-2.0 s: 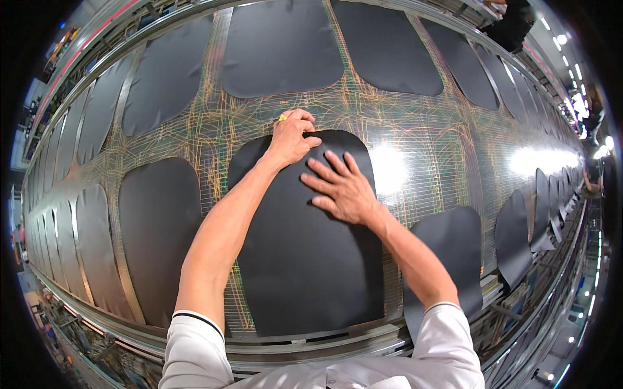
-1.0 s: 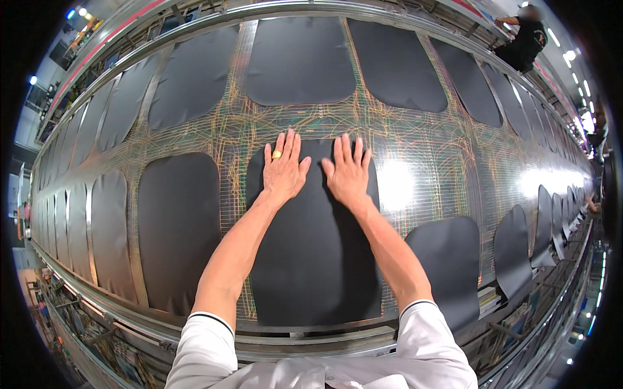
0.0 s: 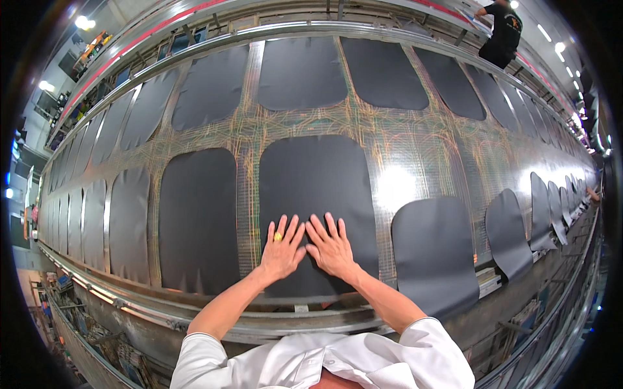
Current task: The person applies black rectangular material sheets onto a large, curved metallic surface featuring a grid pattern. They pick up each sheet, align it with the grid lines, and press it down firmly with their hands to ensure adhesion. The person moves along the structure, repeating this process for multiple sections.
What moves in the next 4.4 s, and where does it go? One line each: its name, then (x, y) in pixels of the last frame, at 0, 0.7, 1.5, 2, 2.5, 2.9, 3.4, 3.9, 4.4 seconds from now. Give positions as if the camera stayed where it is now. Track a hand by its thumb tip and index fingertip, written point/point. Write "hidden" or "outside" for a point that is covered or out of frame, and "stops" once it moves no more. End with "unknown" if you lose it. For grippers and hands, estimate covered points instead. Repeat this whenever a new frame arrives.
left hand: (304, 251)/(302, 226) (286, 320)/(284, 305) (299, 266)/(296, 241) (288, 315)/(283, 293) (276, 310)/(262, 291) (282, 304)/(268, 282) (309, 270)/(300, 244) (311, 303)/(308, 276) (348, 297)/(329, 272)
right hand: (310, 248)/(309, 225) (312, 276)/(315, 252) (347, 269)/(375, 253) (293, 212)/(296, 188) (277, 300)/(263, 274) (305, 255)/(304, 231) (342, 332)/(344, 315) (442, 340)/(446, 327) (483, 297)/(481, 295)

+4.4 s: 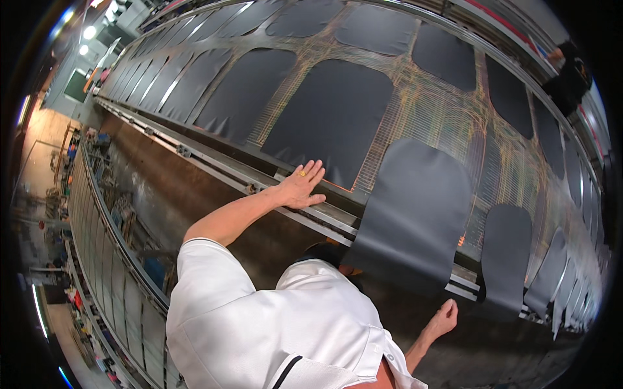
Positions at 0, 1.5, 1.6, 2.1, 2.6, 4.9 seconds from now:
black sheet with rounded corners: (414, 214) (422, 212) (423, 212) (439, 209) (461, 165) (479, 48)
left hand: (321, 198)/(319, 169) (345, 237)/(348, 251) (344, 238)/(348, 247) (348, 208)/(354, 211) (397, 108)/(395, 111) outside
right hand: (451, 299)/(450, 298) (477, 245)/(476, 252) (473, 238)/(473, 245) (487, 226)/(488, 244) (527, 181)/(528, 193) unknown

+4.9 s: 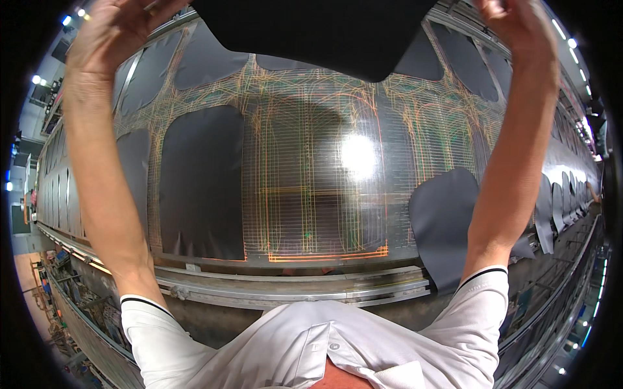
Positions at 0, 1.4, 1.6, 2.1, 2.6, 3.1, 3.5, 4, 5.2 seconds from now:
black sheet with rounded corners: (311, 24) (327, 172) (327, 172) (324, 173) (324, 174) (320, 171) (322, 174) (325, 177) (327, 175)

